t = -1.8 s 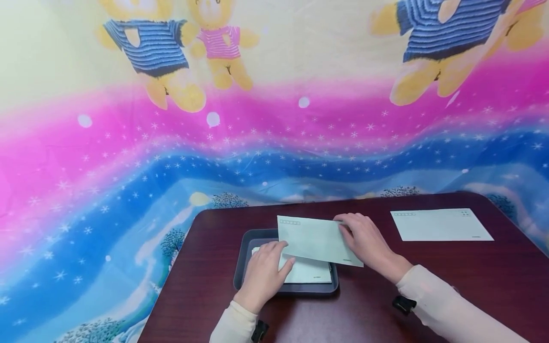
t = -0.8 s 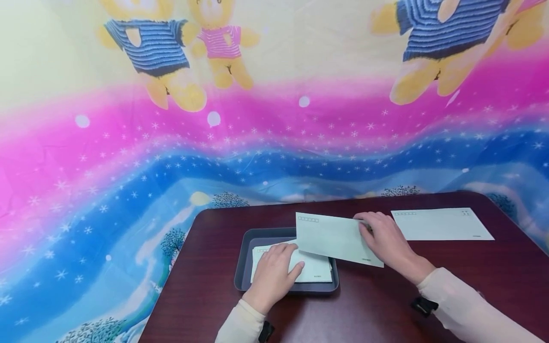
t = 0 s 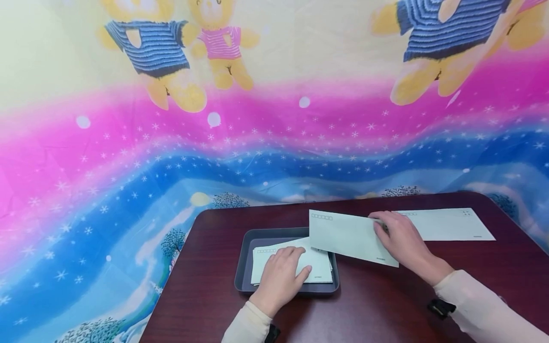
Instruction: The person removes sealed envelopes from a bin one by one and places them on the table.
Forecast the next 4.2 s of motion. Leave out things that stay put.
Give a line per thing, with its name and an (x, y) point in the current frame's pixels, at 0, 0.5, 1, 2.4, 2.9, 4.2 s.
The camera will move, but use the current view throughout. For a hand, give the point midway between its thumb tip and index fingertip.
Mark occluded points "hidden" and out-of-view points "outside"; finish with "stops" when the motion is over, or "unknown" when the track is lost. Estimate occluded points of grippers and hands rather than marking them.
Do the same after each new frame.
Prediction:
pale green envelope: (350, 237) (358, 231) (367, 228) (379, 232) (373, 233) (370, 233)
right hand: (375, 221) (384, 216) (395, 213) (407, 218) (401, 218) (392, 220)

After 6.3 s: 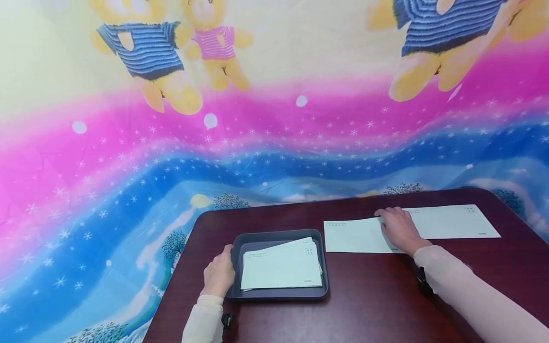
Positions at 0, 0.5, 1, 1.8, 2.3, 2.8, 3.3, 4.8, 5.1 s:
left hand: (233, 257) (235, 255) (250, 246) (291, 252) (299, 257) (299, 256) (293, 254) (264, 258) (262, 260)
right hand: (382, 220) (381, 222) (368, 238) (363, 239) (362, 235) (362, 233) (353, 230) (308, 258) (305, 261)

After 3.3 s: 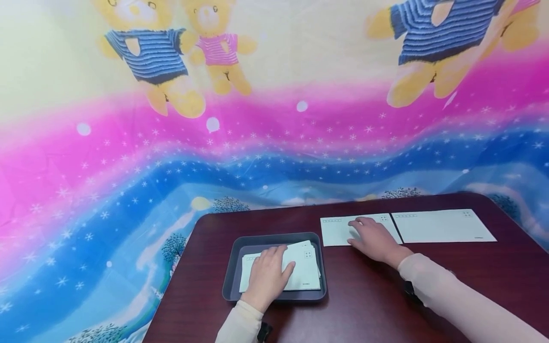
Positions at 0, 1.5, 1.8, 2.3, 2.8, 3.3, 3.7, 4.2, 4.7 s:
left hand: (293, 256) (263, 260) stops
right hand: (352, 233) (307, 261) (305, 264) (304, 269) (303, 256) (306, 251) (306, 247) (304, 245) (303, 241)

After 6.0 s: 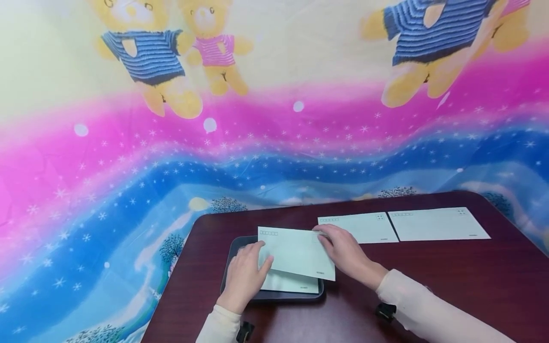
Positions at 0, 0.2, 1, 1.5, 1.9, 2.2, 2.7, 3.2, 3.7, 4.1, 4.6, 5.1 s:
pale green envelope: (294, 252) (299, 254) (315, 253) (329, 253) (338, 253) (343, 254) (353, 255) (365, 258) (381, 255) (392, 257) (407, 257) (417, 260)
left hand: (271, 252) (272, 253) (280, 253) (283, 255) (290, 259) (295, 261) (301, 264) (305, 266) (312, 266) (318, 266) (324, 268) (331, 272)
right hand: (318, 235) (323, 236) (342, 236) (358, 237) (368, 236) (373, 236) (384, 237) (397, 239) (415, 235) (427, 237) (441, 238) (450, 241)

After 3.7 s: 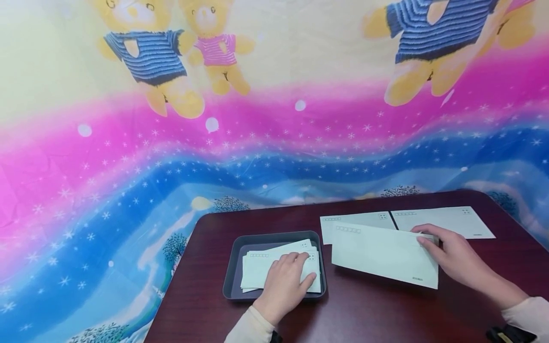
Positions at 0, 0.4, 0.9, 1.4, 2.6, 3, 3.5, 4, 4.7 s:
pale green envelope: (383, 254) (395, 256) (410, 257) (421, 260) (445, 262) (453, 261) (462, 259) (465, 256) (465, 250)
left hand: (314, 265) (320, 266) (326, 268) (333, 272) (341, 275) (349, 277) (359, 283) (367, 287) (372, 290)
right hand: (419, 234) (430, 237) (445, 237) (454, 240) (476, 242) (485, 239) (494, 239) (493, 236) (490, 228)

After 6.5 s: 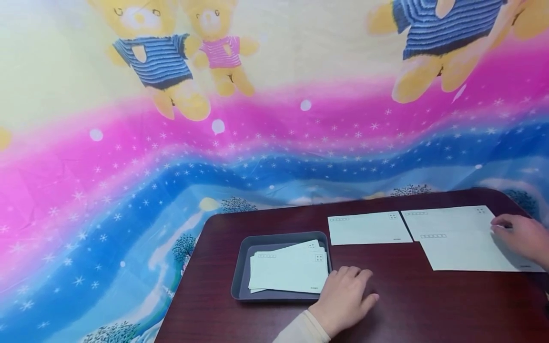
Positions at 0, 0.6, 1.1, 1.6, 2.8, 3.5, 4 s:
left hand: (378, 286) (366, 274) (356, 271) (347, 271) (325, 269) (310, 271) (302, 271)
right hand: (502, 227) (477, 229) (454, 232) (437, 238) (398, 254) (378, 264) (368, 268)

